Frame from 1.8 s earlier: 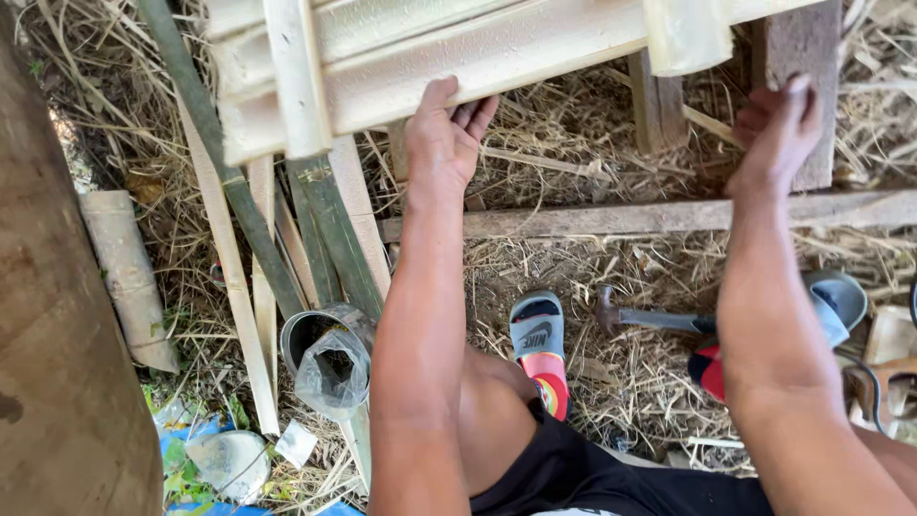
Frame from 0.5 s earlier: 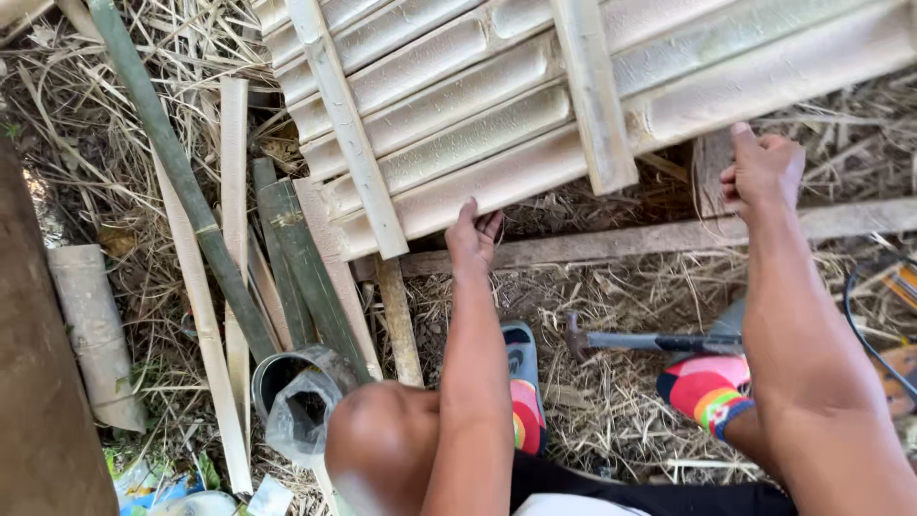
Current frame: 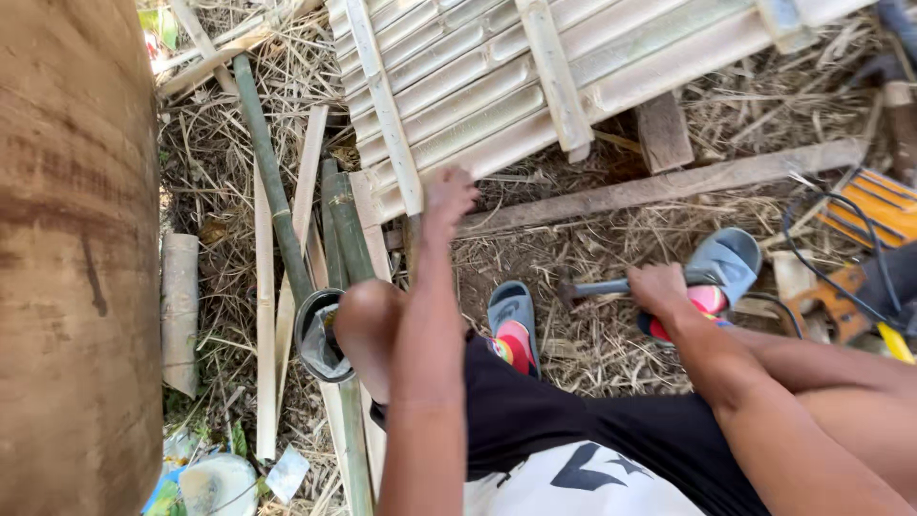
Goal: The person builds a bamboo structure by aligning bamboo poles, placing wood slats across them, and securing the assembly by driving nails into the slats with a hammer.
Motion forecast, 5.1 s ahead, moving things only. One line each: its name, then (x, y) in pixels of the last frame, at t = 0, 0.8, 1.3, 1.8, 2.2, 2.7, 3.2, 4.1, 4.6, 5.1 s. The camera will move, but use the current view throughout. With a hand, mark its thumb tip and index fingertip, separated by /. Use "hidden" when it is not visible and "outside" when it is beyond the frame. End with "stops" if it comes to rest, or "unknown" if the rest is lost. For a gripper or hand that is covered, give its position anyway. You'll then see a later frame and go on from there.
claw hammer with gray-black handle: (628, 287) (644, 157) (546, 92) (538, 94) (554, 114) (563, 101) (571, 82) (563, 76) (565, 84) (545, 97)
left hand: (467, 173)/(465, 171) (499, 187)/(471, 168) (566, 163)/(515, 132) (565, 165)/(516, 132) (570, 176)/(520, 132) stops
right hand: (633, 289)/(637, 284) (653, 175)/(669, 170) (599, 167)/(613, 163) (596, 162)/(609, 156) (596, 178)/(607, 177) (603, 176)/(613, 181) (617, 158)/(625, 163) (625, 150)/(637, 149) (613, 162)/(622, 173) (606, 169)/(624, 174)

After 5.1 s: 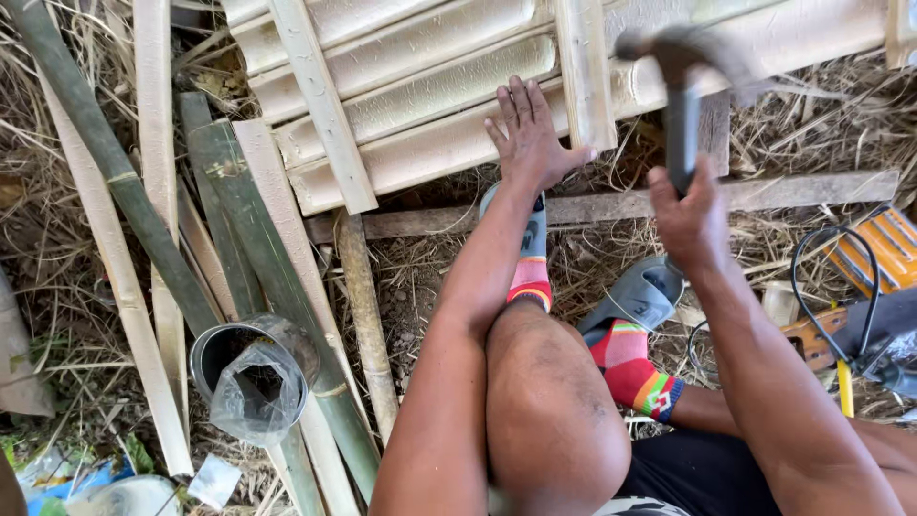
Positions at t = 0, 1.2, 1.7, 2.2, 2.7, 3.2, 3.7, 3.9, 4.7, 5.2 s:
claw hammer with gray-black handle: (682, 143) (671, 91) (654, 66) (650, 127) (640, 178) (638, 82) (634, 54) outside (638, 140) (738, 134)
left hand: (593, 158)/(524, 82) (601, 159)/(534, 81) (596, 163)/(530, 86) (580, 178)/(531, 90) (529, 162)/(522, 89) (543, 169)/(490, 86) (540, 163)/(488, 78) (538, 161)/(487, 80) (539, 175)/(488, 103) (477, 140)/(440, 107)
right hand: (656, 174)/(672, 179) (675, 109)/(691, 106) (661, 102)/(682, 98) (654, 151)/(666, 143) (628, 200)/(645, 200) (647, 68)/(646, 83) (629, 64)/(630, 80) (708, 3)/(704, 15) (625, 165)/(640, 154) (711, 163)/(726, 155)

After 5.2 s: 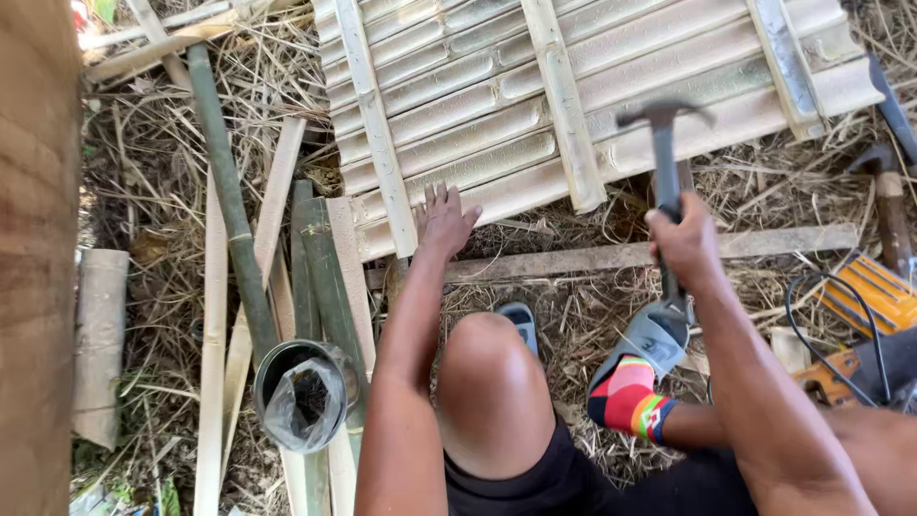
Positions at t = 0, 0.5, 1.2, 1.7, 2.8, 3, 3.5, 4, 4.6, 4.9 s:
bamboo slat panel: (552, 64) (552, 64) (552, 64) (552, 64) (552, 64) (552, 64) (552, 64) (527, 47) outside outside
claw hammer with gray-black handle: (669, 193) (607, 108) (628, 88) (595, 119) (595, 148) (632, 177) (684, 186) (805, 188) (740, 191) (577, 44)
left hand: (481, 208)/(454, 186) (495, 100)/(463, 78) (489, 109)/(461, 83) (482, 100)/(467, 75) (483, 98)/(470, 71) (485, 92)/(470, 65) (504, 235)/(516, 194) (486, 196)/(528, 165) outside outside
right hand: (652, 215)/(665, 210) (594, 129)/(601, 139) (581, 124)/(593, 130) (595, 135)/(610, 143) (588, 171)/(602, 173) (618, 209)/(626, 223) (675, 211)/(671, 217) (778, 189)/(781, 187) (704, 189)/(704, 192) (565, 37)/(562, 45)

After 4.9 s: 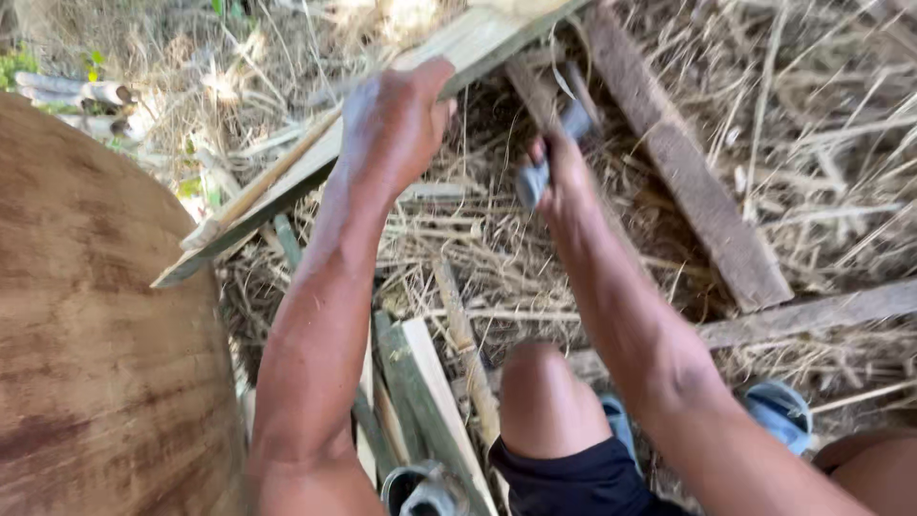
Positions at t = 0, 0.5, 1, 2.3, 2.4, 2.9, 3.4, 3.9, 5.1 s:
bamboo slat panel: (466, 46) (456, 40) (411, 1) (479, 187) (487, 197) (494, 193) stops
claw hammer with gray-black handle: (562, 139) (525, 109) (528, 63) (672, 278) (666, 276) (618, 283) (615, 245) (605, 229) (612, 192)
left hand: (450, 95)/(450, 81) (424, 64)/(431, 55) (402, 53)/(412, 63) (504, 326)/(520, 300) (515, 339)/(531, 314) (525, 291)/(495, 260) (503, 244)/(469, 223) stops
right hand: (546, 135)/(546, 144) (515, 111)/(511, 115) (528, 144)/(531, 131) (650, 320)/(665, 317) (640, 312)/(659, 308) (618, 321)/(641, 296) (610, 265)/(633, 257) (595, 242)/(618, 247) (580, 203)/(589, 214)

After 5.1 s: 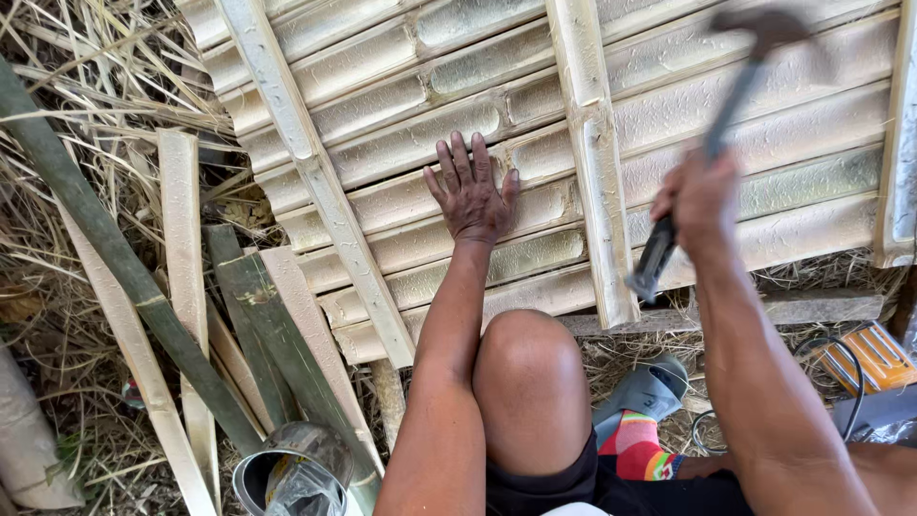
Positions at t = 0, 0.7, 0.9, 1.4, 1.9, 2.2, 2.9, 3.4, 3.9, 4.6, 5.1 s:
claw hammer with gray-black handle: (716, 143) (759, 107) (649, 160) (639, 161) (606, 21) (629, 6) (649, 57) (645, 167) (619, 82) (767, 5) (728, 19)
left hand: (512, 173)/(473, 137) (510, 182)/(474, 146) (509, 176)/(471, 140) (512, 176)/(475, 139) (512, 175)/(474, 139) (514, 173)/(476, 136) (518, 169)/(479, 134) (516, 143)/(468, 107) stops
right hand: (669, 147)/(669, 162) (702, 129)/(706, 144) (641, 153)/(647, 163) (635, 155)/(653, 162) (613, 59)/(647, 49) (665, 33)/(686, 24) (655, 73)/(678, 70) (643, 202)/(659, 195) (625, 108)/(630, 122) (705, 63)/(727, 62) (674, 79)/(702, 70)

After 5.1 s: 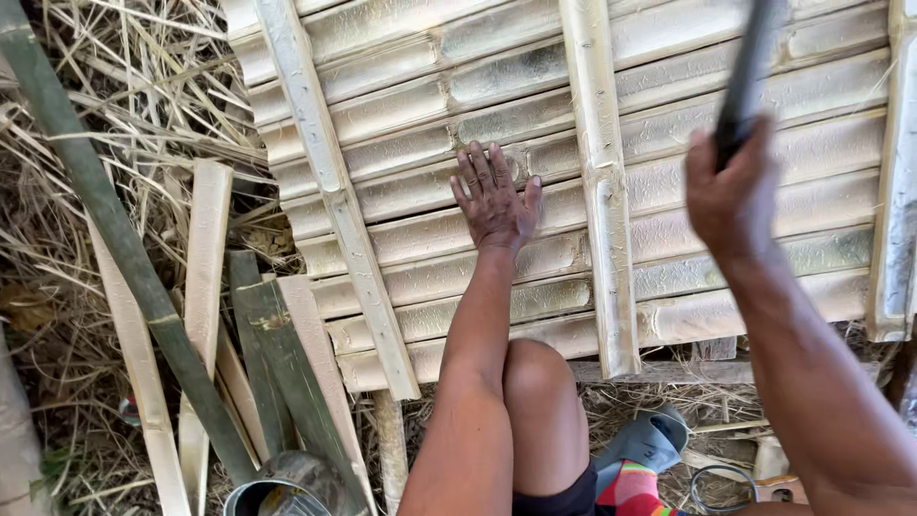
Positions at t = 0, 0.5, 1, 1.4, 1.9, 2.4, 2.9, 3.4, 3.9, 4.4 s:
claw hammer with gray-black handle: (742, 97) (679, 32) (678, 13) (722, 17) (726, 31) (725, 66) (743, 37) (667, 46) (701, 38) hidden
right hand: (688, 145)/(715, 140) (679, 80)/(716, 67) (683, 59)/(722, 33) (712, 64)/(752, 26) (713, 76)/(751, 47) (702, 82)/(702, 99) (692, 49)/(691, 68) (670, 73)/(694, 57) (706, 66)/(735, 57) outside

